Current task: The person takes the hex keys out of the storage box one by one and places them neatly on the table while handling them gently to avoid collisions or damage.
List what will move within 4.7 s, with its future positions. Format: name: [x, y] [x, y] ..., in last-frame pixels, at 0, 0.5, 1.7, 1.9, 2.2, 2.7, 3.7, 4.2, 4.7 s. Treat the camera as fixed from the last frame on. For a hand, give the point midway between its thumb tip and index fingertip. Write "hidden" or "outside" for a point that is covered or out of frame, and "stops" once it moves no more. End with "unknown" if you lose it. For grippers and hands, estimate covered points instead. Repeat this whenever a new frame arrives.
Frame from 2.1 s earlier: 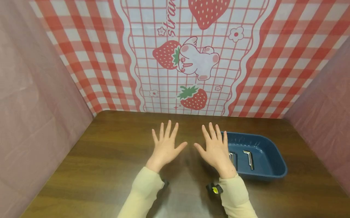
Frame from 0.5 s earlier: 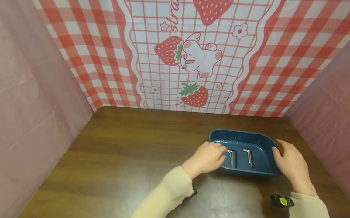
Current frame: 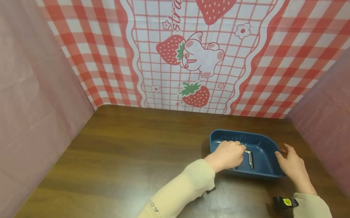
long silver hex key: hidden hidden hidden hidden hidden hidden hidden [238, 149] [236, 140]
left hand: [245, 154] [246, 157] [240, 158] [238, 159] [235, 157] [231, 155] [234, 150] [236, 145] [237, 143]

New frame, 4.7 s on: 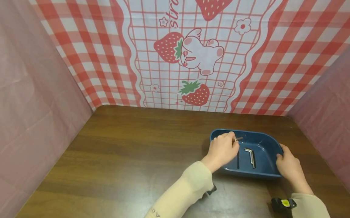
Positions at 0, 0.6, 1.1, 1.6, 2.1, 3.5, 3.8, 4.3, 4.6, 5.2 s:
long silver hex key: [237, 139] [230, 133] [213, 132] [203, 138] [197, 142] [194, 154] stops
left hand: [238, 142] [231, 135] [216, 129] [204, 131] [200, 136] [196, 144] stops

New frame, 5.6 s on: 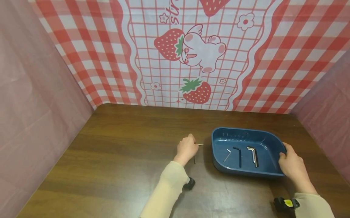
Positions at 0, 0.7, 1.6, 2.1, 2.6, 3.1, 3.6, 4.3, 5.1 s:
small silver hex key: [228, 155] [228, 155] hidden hidden hidden hidden hidden hidden [238, 148]
left hand: [198, 143] [217, 135] [236, 150] [236, 153] [234, 156] [233, 154] [234, 156] [234, 155] [236, 149]

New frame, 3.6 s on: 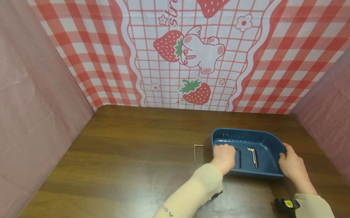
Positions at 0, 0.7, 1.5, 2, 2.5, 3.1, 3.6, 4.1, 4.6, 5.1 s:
small silver hex key: hidden hidden [238, 148] [237, 143] [222, 133] [205, 132] [192, 138] [187, 146] [188, 149] [188, 149]
left hand: [234, 156] [234, 155] [236, 150] [238, 149] [224, 139] [208, 137] [195, 141] [190, 145] [190, 149] [190, 149]

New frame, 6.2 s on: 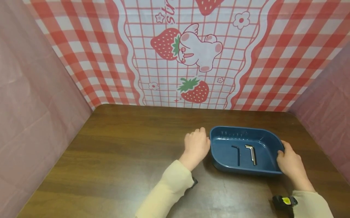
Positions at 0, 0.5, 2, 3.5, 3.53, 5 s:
black hex key: [238, 154] hidden [229, 147] hidden hidden hidden
left hand: [209, 136] [243, 146] [249, 159] [248, 151] [248, 151] [242, 151]

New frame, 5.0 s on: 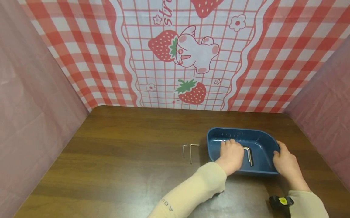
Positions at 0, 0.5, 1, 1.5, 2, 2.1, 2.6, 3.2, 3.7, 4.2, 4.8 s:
black hex key: hidden hidden hidden [232, 157] [221, 150] [219, 149] [203, 142] [183, 138] [178, 137] [178, 144] [179, 144]
left hand: [239, 152] [241, 152] [238, 152] [235, 153] [223, 143] [221, 142] [203, 136] [182, 134] [178, 135] [178, 139] [177, 145]

